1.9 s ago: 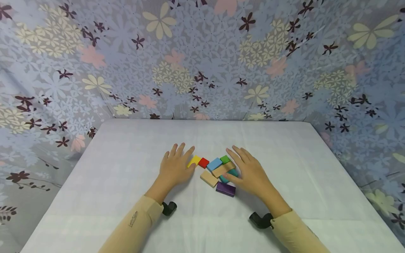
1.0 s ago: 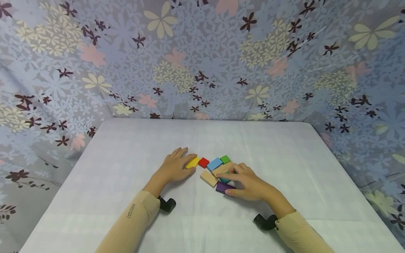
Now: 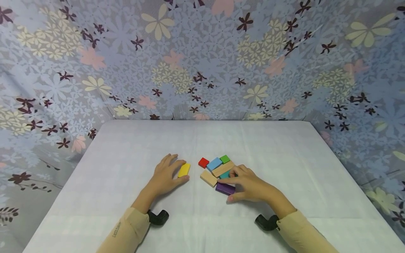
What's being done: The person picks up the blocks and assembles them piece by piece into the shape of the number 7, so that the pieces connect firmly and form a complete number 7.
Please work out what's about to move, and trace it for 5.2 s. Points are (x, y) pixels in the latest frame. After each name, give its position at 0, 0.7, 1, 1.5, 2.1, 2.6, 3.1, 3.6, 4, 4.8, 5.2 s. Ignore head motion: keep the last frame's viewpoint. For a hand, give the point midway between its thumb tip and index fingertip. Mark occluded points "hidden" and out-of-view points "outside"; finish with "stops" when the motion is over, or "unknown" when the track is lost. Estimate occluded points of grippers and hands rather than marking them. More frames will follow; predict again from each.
purple block: (225, 189) (228, 196) (227, 197) (234, 195) (242, 191) (244, 193) (244, 195) stops
right hand: (227, 190) (231, 198) (228, 199) (236, 198) (244, 191) (247, 195) (248, 197) (247, 195) (243, 181) (235, 177) (234, 175)

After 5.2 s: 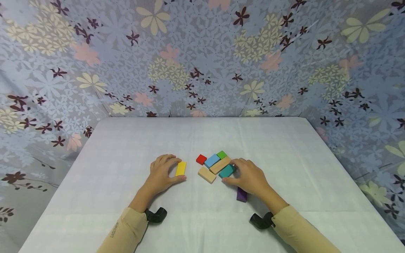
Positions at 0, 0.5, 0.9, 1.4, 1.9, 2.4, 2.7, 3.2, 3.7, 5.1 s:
teal block: (227, 171) (226, 171) (229, 168) (237, 165) (242, 169) (243, 171) (243, 173) (244, 173) stops
right hand: (231, 171) (229, 171) (232, 167) (239, 164) (244, 167) (246, 170) (246, 171) (248, 172) (243, 163) (215, 159)

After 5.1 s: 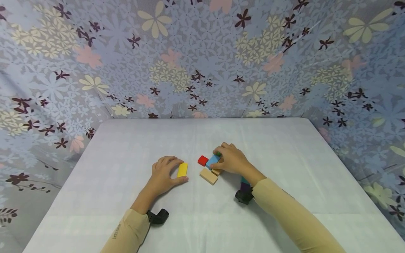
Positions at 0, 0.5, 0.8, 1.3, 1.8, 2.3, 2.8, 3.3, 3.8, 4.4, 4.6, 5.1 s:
light blue block: (213, 161) (212, 160) (212, 159) (215, 154) (242, 150) (250, 155) (250, 161) stops
long plain wooden block: (216, 171) (216, 171) (216, 171) (216, 171) (216, 171) (216, 171) (216, 171) (216, 171) (216, 171) (223, 168) (225, 167) (226, 166)
right hand: (216, 160) (214, 159) (214, 160) (218, 153) (244, 149) (253, 154) (253, 158) (253, 159) (235, 156) (225, 163) stops

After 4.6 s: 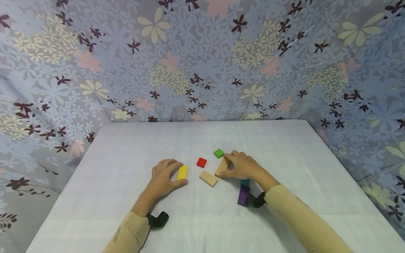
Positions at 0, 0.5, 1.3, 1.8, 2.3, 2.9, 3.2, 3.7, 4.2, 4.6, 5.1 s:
long plain wooden block: (222, 167) (223, 166) (225, 161) (238, 147) (247, 144) (252, 147) (253, 147) (255, 147) (255, 149) stops
right hand: (226, 164) (226, 166) (228, 161) (241, 147) (250, 143) (255, 146) stops

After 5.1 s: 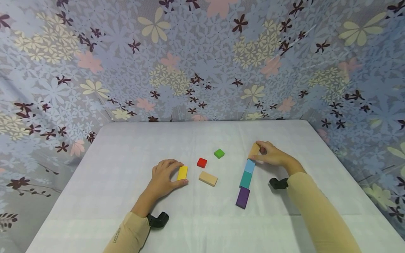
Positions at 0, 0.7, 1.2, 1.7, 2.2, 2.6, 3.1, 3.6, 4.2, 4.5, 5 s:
small green block: (219, 153) (219, 153) (219, 154) (219, 154) (221, 152) (240, 139) (257, 138) stops
right hand: (257, 148) (225, 151) (222, 155) (222, 155) (225, 152) (243, 139) (259, 137) (261, 139) (260, 139) (254, 138) (222, 157)

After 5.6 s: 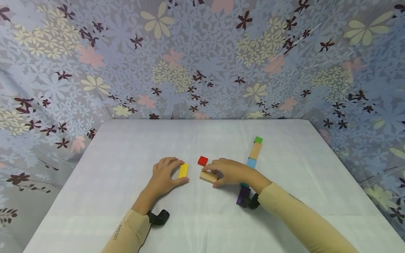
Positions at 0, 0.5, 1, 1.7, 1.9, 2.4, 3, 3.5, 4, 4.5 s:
short plain wooden block: (208, 177) (210, 176) (228, 155) (245, 139) (246, 139) (246, 137) (248, 137) (248, 137) (248, 137) hidden
small red block: (202, 161) (202, 161) (202, 161) (202, 161) (202, 161) (202, 161) (202, 161) (203, 162) (220, 147) (232, 139)
right hand: (213, 179) (215, 176) (232, 154) (248, 136) (249, 135) (249, 134) (224, 148) (207, 163) (223, 148) (235, 139)

